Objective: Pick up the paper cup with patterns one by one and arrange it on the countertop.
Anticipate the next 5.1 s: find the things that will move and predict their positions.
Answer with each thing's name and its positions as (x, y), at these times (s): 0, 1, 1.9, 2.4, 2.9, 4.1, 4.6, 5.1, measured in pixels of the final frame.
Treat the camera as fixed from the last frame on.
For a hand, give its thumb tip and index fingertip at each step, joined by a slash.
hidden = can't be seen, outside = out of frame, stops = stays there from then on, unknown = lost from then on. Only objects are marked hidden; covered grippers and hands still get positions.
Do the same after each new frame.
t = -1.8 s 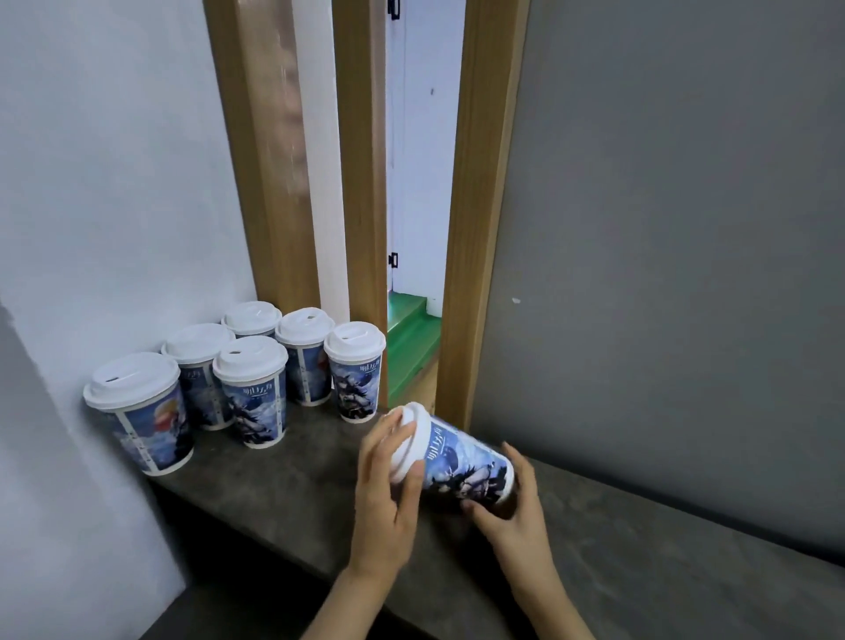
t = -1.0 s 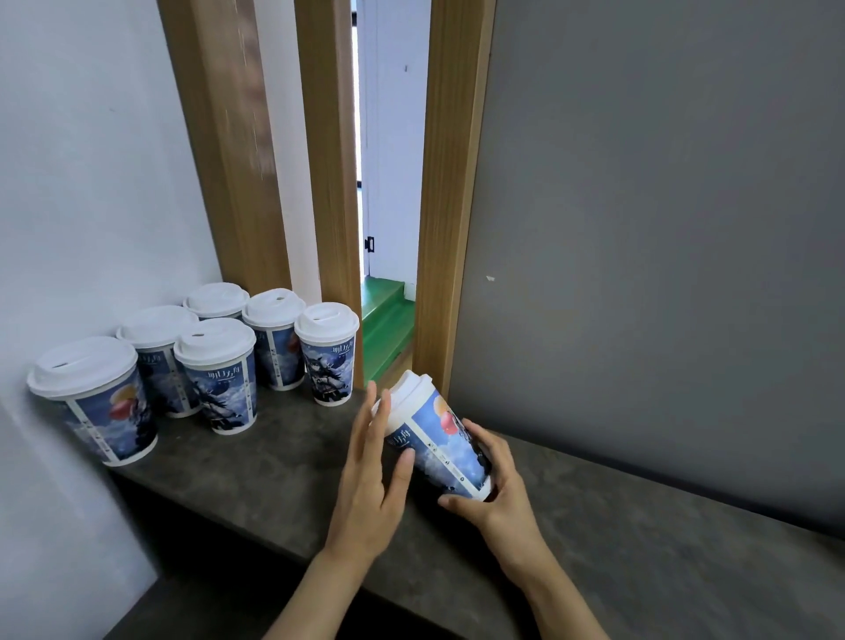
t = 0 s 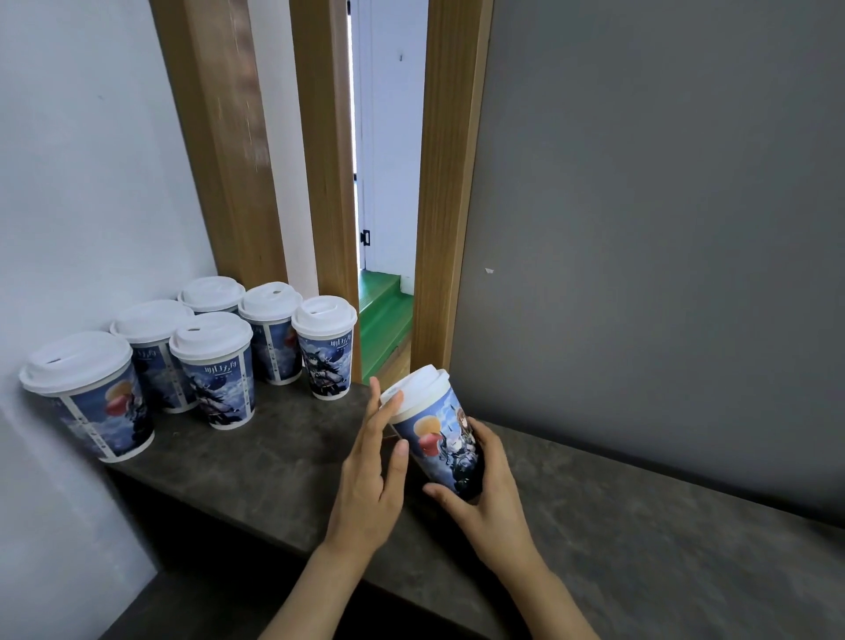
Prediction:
blue patterned paper cup with white lid: (437, 431) (446, 431) (442, 438) (433, 442) (448, 447) (462, 447) (462, 437) (460, 434)
left hand: (401, 436)/(398, 388) (409, 448)/(403, 390) (415, 450)/(410, 392) (407, 433)/(394, 386) (423, 389)/(456, 380) (435, 392)/(462, 380) (465, 396)/(465, 376) (474, 412)/(462, 379)
right hand: (424, 484)/(461, 421) (424, 492)/(470, 420) (415, 500)/(461, 421) (414, 508)/(461, 415) (431, 491)/(460, 423) (421, 497)/(469, 426) (422, 490)/(477, 414) (425, 492)/(475, 420)

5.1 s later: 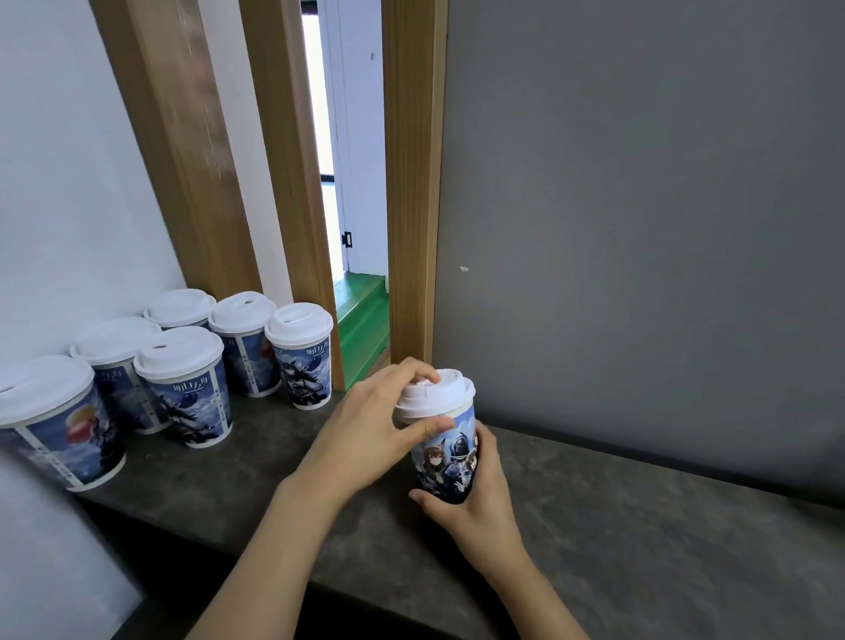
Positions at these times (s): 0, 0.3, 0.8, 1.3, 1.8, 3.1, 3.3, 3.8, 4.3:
blue patterned paper cup with white lid: (441, 438) (437, 439) (437, 439) (443, 436) (448, 438) outside outside outside outside
left hand: (452, 415)/(439, 382) (418, 390)/(433, 376) (422, 393)/(434, 366) (440, 400)/(435, 387) (437, 415)/(444, 387) outside outside outside (842, 553)/outside
right hand: (409, 499)/(457, 422) (407, 501)/(448, 426) (408, 496)/(452, 417) (411, 495)/(458, 421) (418, 492)/(460, 432) outside outside outside outside

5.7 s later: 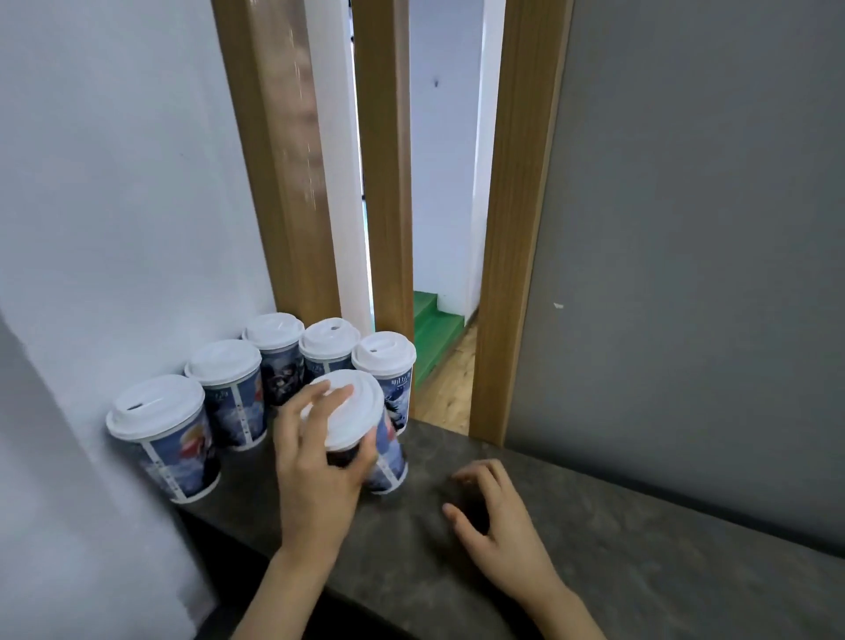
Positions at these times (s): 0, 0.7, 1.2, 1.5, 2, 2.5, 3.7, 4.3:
blue patterned paper cup with white lid: (359, 433) (472, 463) (492, 462) (512, 470) (480, 476) (477, 472) (481, 477) (489, 475)
left hand: (364, 424)/(343, 391) (461, 467)/(417, 425) (447, 458)/(442, 413) (480, 481)/(462, 423) (475, 476)/(447, 424) (436, 460)/(429, 419) (429, 460)/(429, 433) (445, 463)/(440, 432)
right hand: (443, 507)/(449, 484) (473, 509)/(498, 446) (472, 527)/(500, 454) (481, 524)/(512, 445) (474, 525)/(503, 446) (477, 517)/(503, 445) (480, 508)/(500, 461) (471, 529)/(510, 457)

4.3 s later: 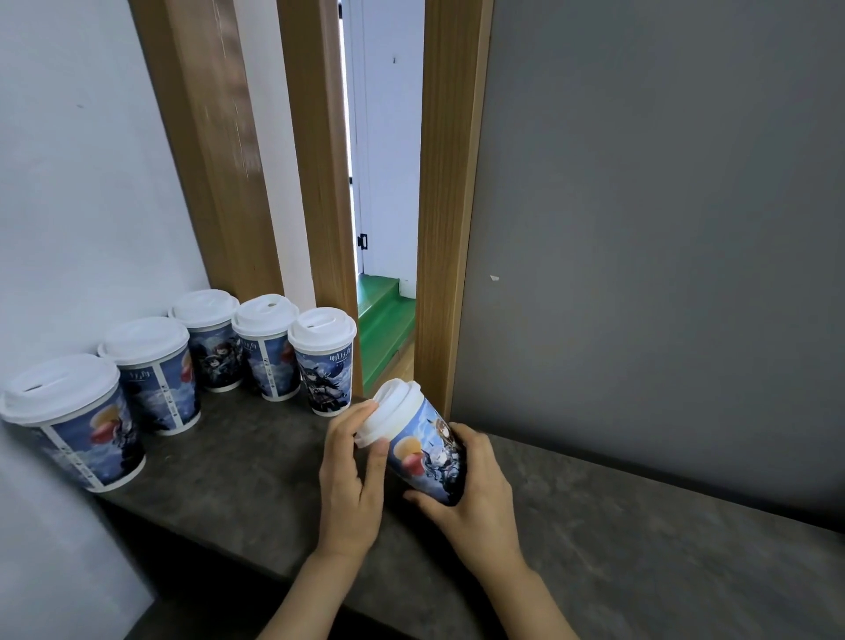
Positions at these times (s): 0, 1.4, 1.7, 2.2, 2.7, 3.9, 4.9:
blue patterned paper cup with white lid: (416, 442) (440, 432) (448, 441) (443, 448) (453, 433) (450, 421) (450, 421)
left hand: (376, 433)/(373, 403) (423, 410)/(427, 377) (416, 414)/(437, 384) (419, 391)/(444, 359) (433, 395)/(448, 370) (398, 408)/(401, 377) (433, 382)/(413, 368)
right hand: (404, 497)/(443, 426) (416, 487)/(464, 417) (416, 484)/(461, 415) (429, 479)/(428, 435) (424, 478)/(458, 419) (442, 469)/(484, 412) (450, 455)/(459, 424)

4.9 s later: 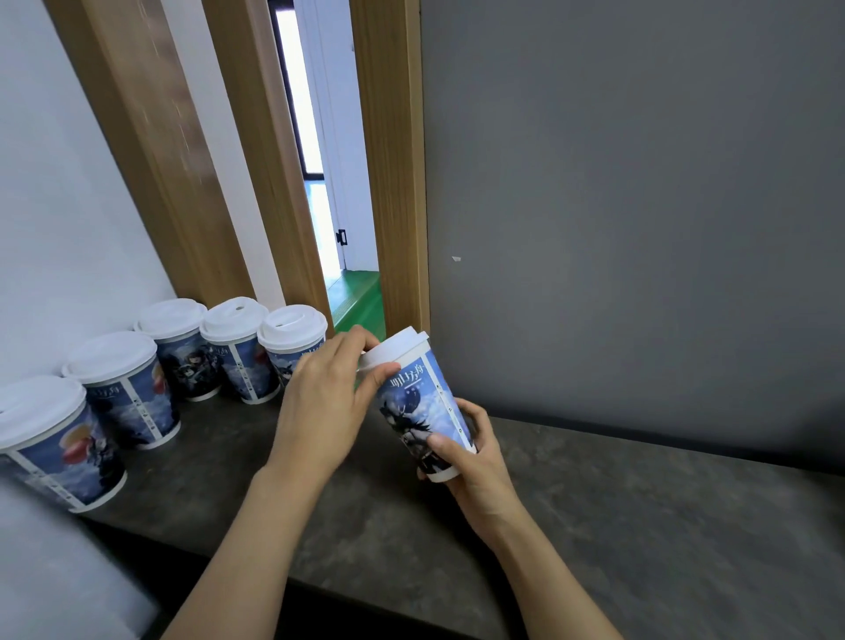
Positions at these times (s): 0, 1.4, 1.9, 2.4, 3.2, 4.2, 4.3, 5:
blue patterned paper cup with white lid: (420, 404) (444, 423) (709, 493) outside (834, 433) stops
left hand: (396, 367)/(377, 355) (410, 390)/(405, 362) (714, 502)/(734, 448) outside outside (625, 468)/(637, 458) (522, 496)/(544, 485) (303, 356)/(280, 297)
right hand: (422, 436)/(435, 406) (433, 475)/(449, 418) (666, 548)/(717, 495) (836, 567)/outside (824, 482)/outside (737, 514)/(745, 505) (663, 507)/(672, 500) (393, 453)/(404, 461)

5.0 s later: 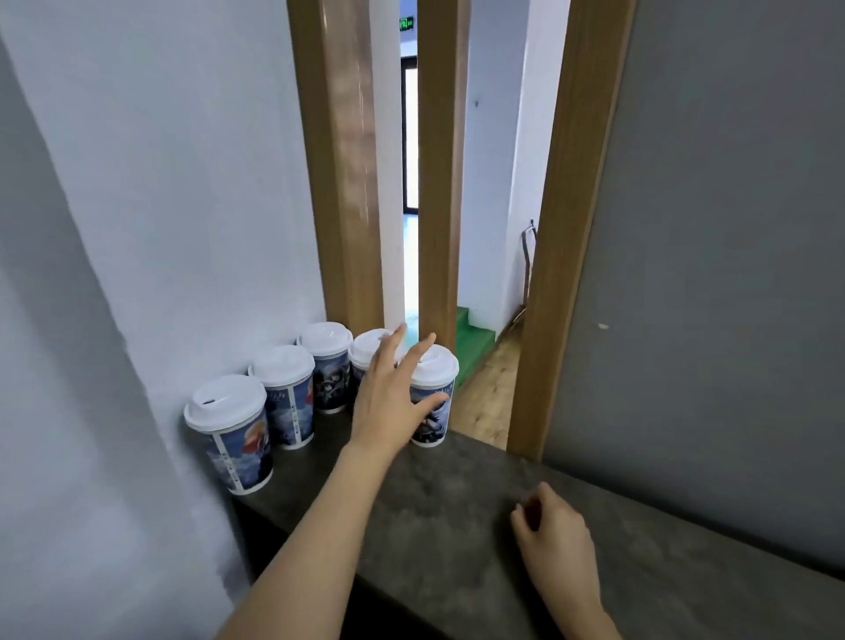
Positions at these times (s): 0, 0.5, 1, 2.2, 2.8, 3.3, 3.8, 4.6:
blue patterned paper cup with white lid: (430, 395) (462, 413) (587, 483) (580, 481) (580, 482) (576, 482) (570, 495) (568, 514)
left hand: (442, 395)/(430, 338) (466, 411)/(451, 387) (539, 484)/(543, 442) (531, 484)/(520, 432) (527, 481)/(526, 443) (525, 484)/(515, 441) (524, 481)/(526, 443) (522, 482)/(529, 447)
right hand: (513, 508)/(527, 519) (507, 505)/(532, 488) (592, 557)/(628, 500) (612, 538)/(624, 497) (619, 521)/(635, 482) (604, 544)/(612, 511) (574, 568)/(604, 507) (585, 569)/(585, 521)

